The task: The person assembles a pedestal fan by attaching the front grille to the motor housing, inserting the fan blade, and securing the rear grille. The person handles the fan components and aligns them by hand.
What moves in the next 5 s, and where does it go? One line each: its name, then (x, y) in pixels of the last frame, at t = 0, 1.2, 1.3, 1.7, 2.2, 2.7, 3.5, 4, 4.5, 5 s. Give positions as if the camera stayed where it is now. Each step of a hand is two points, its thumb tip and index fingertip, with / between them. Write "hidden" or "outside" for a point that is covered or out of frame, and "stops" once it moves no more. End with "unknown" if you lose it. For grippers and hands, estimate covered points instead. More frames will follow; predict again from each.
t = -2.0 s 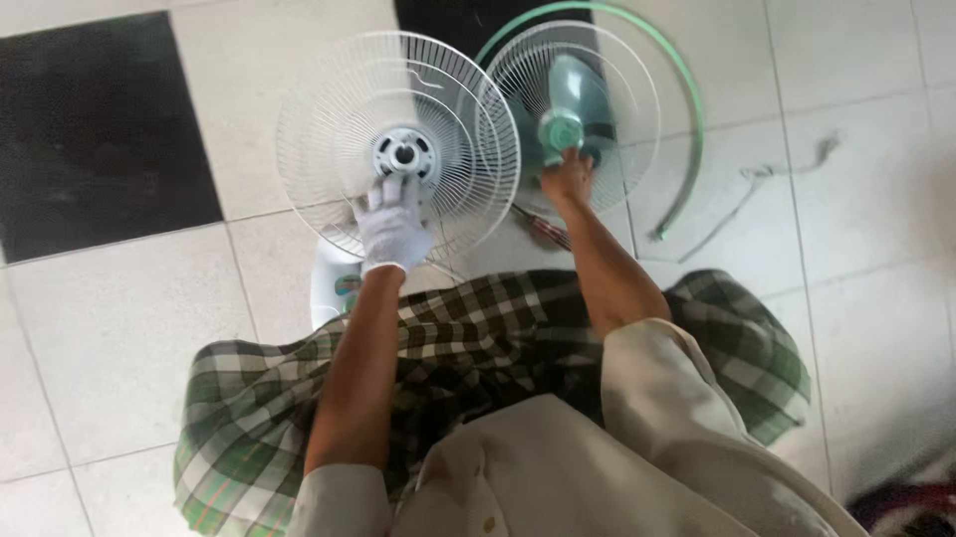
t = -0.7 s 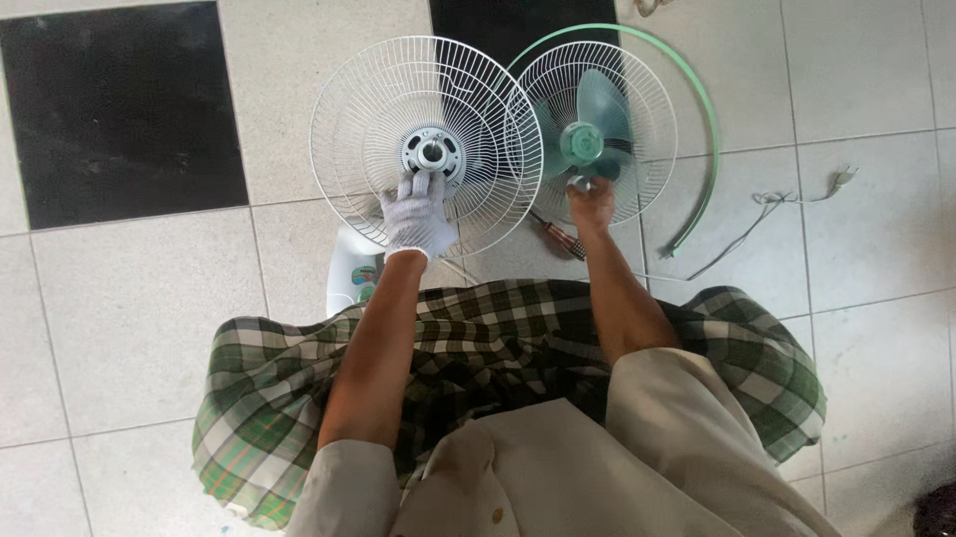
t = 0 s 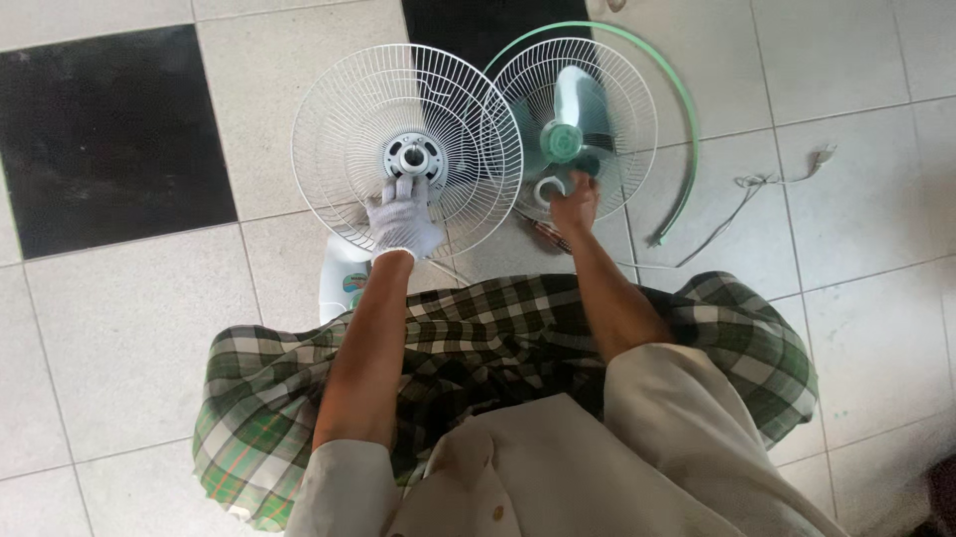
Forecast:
white wire rear grille: (408, 152) (410, 154) (408, 152) (411, 148) (414, 143) (428, 133) (450, 106) (410, 140) (404, 141) (379, 161)
white fan body with motor: (366, 231) (366, 231) (366, 231) (366, 231) (366, 231) (366, 231) (479, 173) (511, 193) (489, 227) (436, 257)
left hand: (440, 223)/(420, 169) (437, 224)/(421, 174) (433, 223)/(421, 170) (443, 203)/(425, 167) (454, 191)/(431, 158) (357, 171)/(319, 155) (407, 258)/(378, 263) (419, 288)/(371, 304) (421, 221)/(372, 204) (434, 224)/(396, 199)
right hand: (554, 194)/(573, 173) (521, 181)/(516, 182) (518, 178)/(513, 182) (501, 191)/(502, 190) (491, 206)/(499, 196) (509, 196)/(522, 191) (528, 160)/(555, 128) (496, 170)/(505, 148) (492, 171)/(509, 140) (478, 181)/(496, 148)

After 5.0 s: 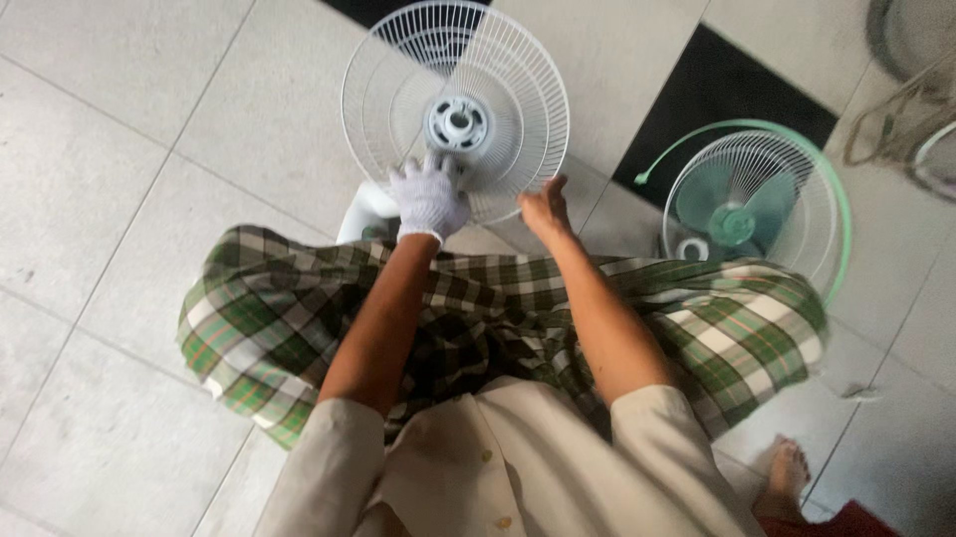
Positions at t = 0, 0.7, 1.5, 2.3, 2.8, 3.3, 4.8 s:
white wire rear grille: (456, 116) (463, 131) (460, 148) (400, 143) (395, 134) (399, 139) (398, 145)
white front grille holding green blade: (742, 221) (742, 221) (742, 221) (742, 221) (607, 171) (543, 127) (537, 120)
green plastic rim band: (823, 161) (823, 161) (823, 161) (823, 161) (823, 161) (823, 161) (751, 95)
left hand: (464, 196)/(447, 154) (482, 192)/(464, 145) (481, 172)/(448, 135) (431, 154)/(376, 138) (428, 147)/(377, 129) (422, 160)/(379, 135) (414, 168)/(388, 142)
right hand: (525, 193)/(559, 177) (523, 215)/(566, 197) (535, 215)/(548, 196) (522, 203)/(518, 196) (602, 250)/(578, 254) (574, 199)/(586, 191) (639, 252)/(660, 243)

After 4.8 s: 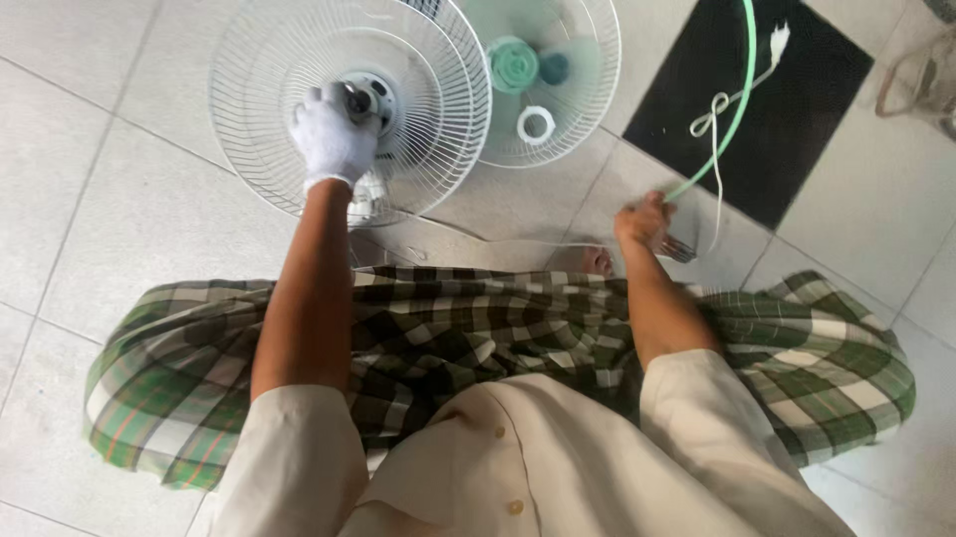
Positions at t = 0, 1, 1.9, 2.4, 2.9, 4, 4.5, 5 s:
white wire rear grille: (353, 98) (349, 108) (335, 124) (343, 122) (347, 118) (351, 118) (353, 115) (357, 113)
white plastic lock nut: (535, 125) (521, 138) (377, 112) (344, 124) (344, 114) (360, 118) (363, 115) (375, 110)
green plastic rim band: (748, 22) outside stops
left hand: (373, 124)/(342, 96) (374, 140)/(334, 104) (362, 169)/(315, 118) (374, 167)/(296, 98) (370, 158)/(306, 99) (369, 160)/(313, 105) (367, 160)/(317, 108) (377, 179)/(324, 130)
right hand: (628, 209)/(650, 199) (519, 158)/(536, 120) (392, 132)/(377, 78) (371, 143)/(336, 68) (369, 138)/(332, 69) (371, 139)/(347, 65) (367, 138)/(351, 73) (375, 133)/(365, 81)

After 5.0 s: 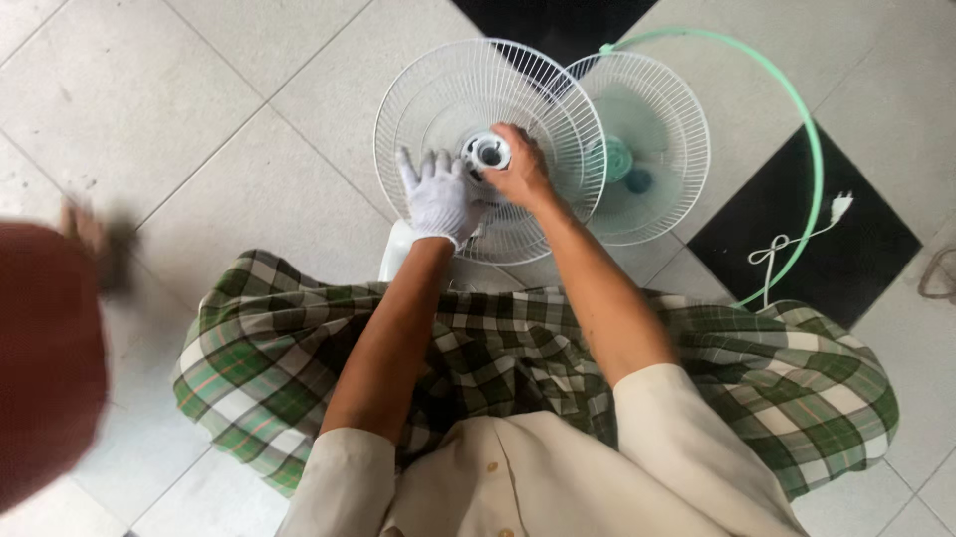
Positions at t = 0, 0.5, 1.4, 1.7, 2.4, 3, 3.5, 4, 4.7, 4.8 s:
white wire rear grille: (488, 152) (490, 147) (489, 145) (487, 142) (623, 108) (624, 138) (621, 142) (626, 146) stops
white fan body with motor: (463, 227) (463, 227) (463, 227) (463, 227) (463, 201) (457, 199) (459, 200) (459, 199) (460, 209) (465, 208)
white plastic lock nut: (490, 152) (556, 109) (592, 190) stops
left hand: (483, 209)/(454, 156) (496, 214)/(460, 157) (435, 151)/(400, 128) (386, 212)/(382, 202) (481, 200)/(452, 191) (471, 201)/(462, 196) (493, 210)/(452, 197) (483, 213)/(449, 192) (491, 217)/(440, 187) (491, 219)/(440, 192)
right hand: (486, 171)/(495, 128) (546, 128)/(579, 81) (568, 191)/(566, 185) (570, 187)/(568, 181) (666, 182)/(666, 182) (655, 208)/(663, 210) (663, 213)/(657, 216) (658, 218)/(648, 224) (634, 223)/(631, 228) (634, 227)/(628, 233)

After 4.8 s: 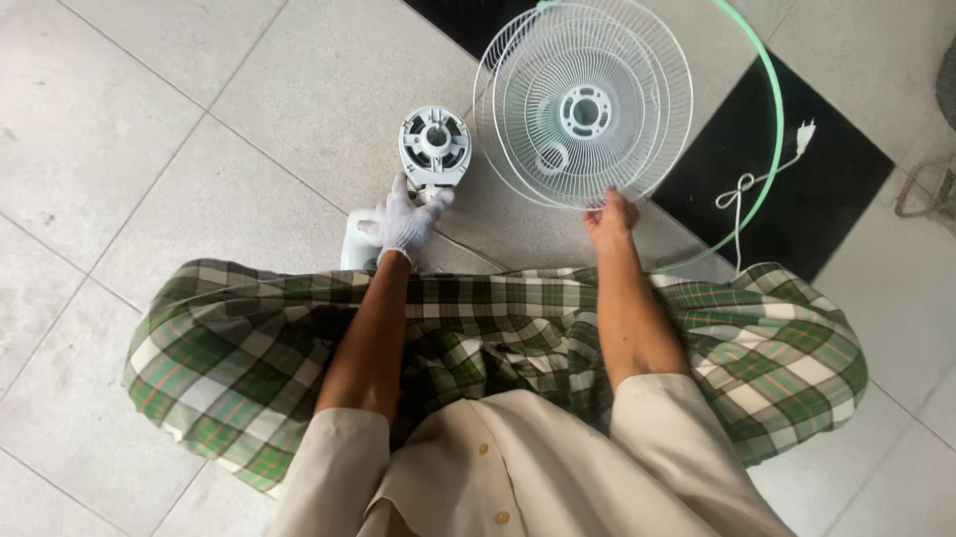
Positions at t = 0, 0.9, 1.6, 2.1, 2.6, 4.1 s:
white wire rear grille: (590, 107) (590, 112) (567, 39) (437, 96) (431, 120) (454, 122)
left hand: (451, 197)/(399, 176) (453, 229)/(435, 204) (440, 213)/(415, 187) (437, 210)/(414, 178) (440, 213)/(419, 186) (442, 221)/(422, 192)
right hand: (611, 186)/(607, 193) (584, 194)/(586, 192) (617, 147)/(611, 142) (526, 166)/(518, 165) (511, 185)/(503, 182) (476, 161)/(476, 136)

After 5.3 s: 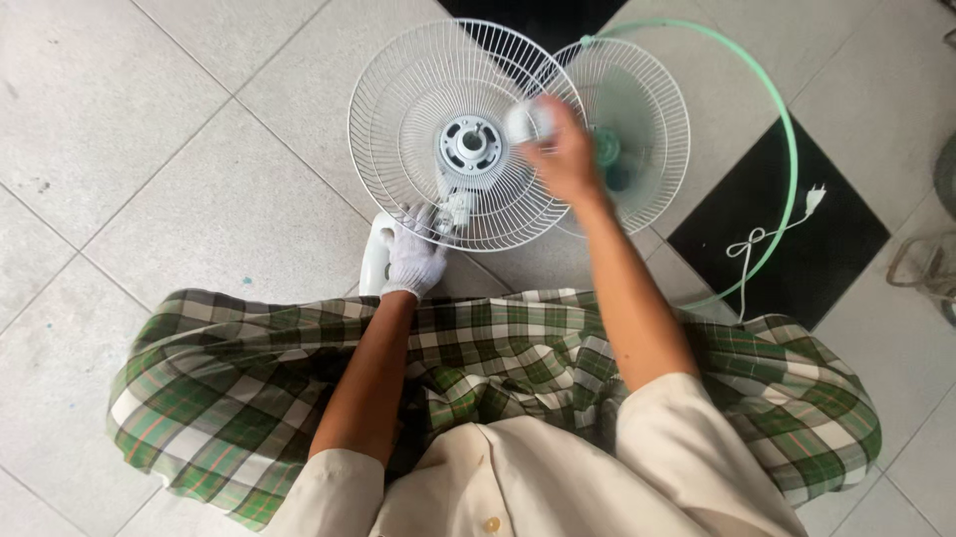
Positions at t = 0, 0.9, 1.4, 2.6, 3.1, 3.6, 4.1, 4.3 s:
white plastic lock nut: (527, 124) (477, 139) stops
right hand: (520, 146)/(538, 103) (468, 164)/(477, 117) (469, 164)/(478, 117) (483, 153)/(495, 124) (476, 159)/(481, 113) (470, 158)/(493, 110) (473, 161)/(486, 104) (468, 156)/(490, 119)

